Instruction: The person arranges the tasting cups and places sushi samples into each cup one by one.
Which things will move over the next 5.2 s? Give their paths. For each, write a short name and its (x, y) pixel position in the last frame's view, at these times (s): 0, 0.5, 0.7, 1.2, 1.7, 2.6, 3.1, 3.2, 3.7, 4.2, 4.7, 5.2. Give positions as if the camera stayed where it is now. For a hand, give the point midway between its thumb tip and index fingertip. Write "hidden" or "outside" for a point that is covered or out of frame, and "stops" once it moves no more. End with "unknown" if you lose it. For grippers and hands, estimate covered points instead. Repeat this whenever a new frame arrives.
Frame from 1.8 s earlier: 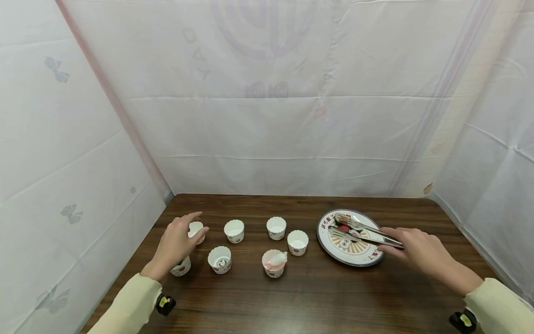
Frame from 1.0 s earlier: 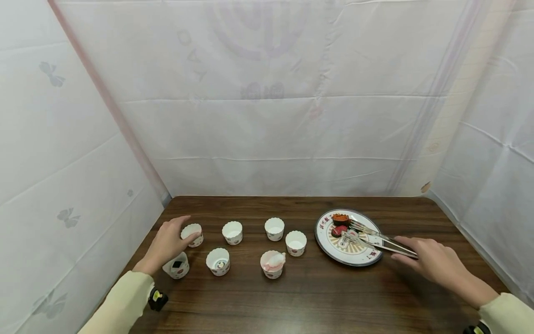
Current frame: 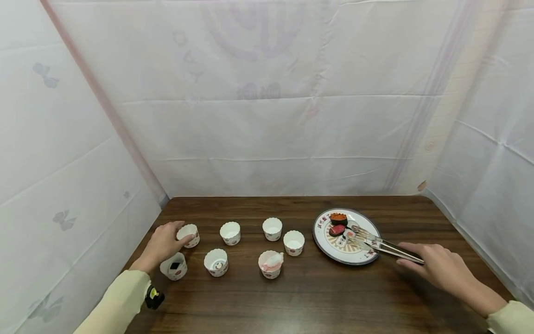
right hand: (392, 256) (390, 254) (390, 253) (391, 254) (392, 254) (392, 254) (392, 253) (392, 253) (394, 253) (396, 251) (397, 246) (395, 244)

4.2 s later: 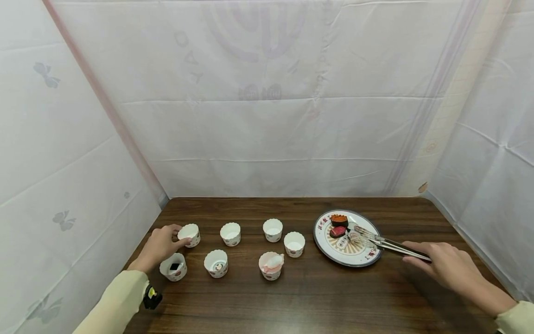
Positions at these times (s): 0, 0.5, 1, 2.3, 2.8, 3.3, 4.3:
metal serving tongs: (390, 244) (391, 240) (390, 239) (363, 226) (341, 218) (317, 215) (272, 210)
pink and white sushi piece: (353, 233) (354, 231) (352, 228) (328, 219) (306, 215) (283, 213) (240, 210)
right hand: (398, 253) (398, 248) (396, 246) (371, 232) (347, 225) (323, 220) (278, 214)

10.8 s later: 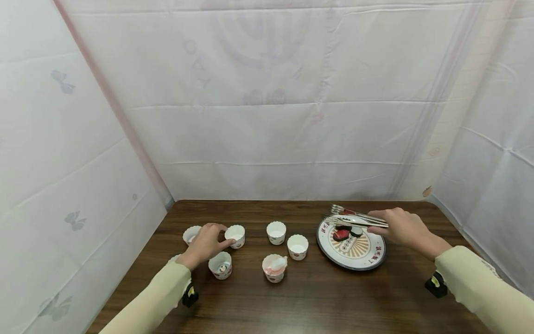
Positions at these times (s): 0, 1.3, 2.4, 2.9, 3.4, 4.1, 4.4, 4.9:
metal serving tongs: (359, 219) (370, 224) (372, 223) (374, 221) (369, 218) (346, 212) (332, 212) (308, 212)
orange roe sushi with seaweed wrap: (343, 225) (343, 222) (344, 221) (346, 218) (341, 214) (319, 209) (306, 210) (283, 212)
right hand: (362, 224) (377, 231) (380, 230) (382, 227) (376, 224) (353, 217) (339, 216) (314, 215)

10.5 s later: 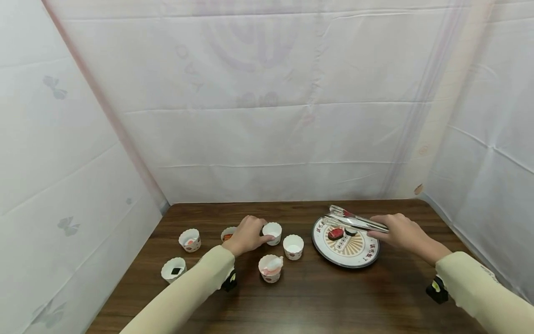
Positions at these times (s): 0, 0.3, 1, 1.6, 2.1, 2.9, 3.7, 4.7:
metal serving tongs: (357, 221) (368, 226) (378, 231) (384, 237) (383, 237) (382, 238) (383, 238) (381, 229)
right hand: (363, 228) (372, 233) (387, 238) (393, 245) (391, 246) (390, 245) (390, 245) (387, 236)

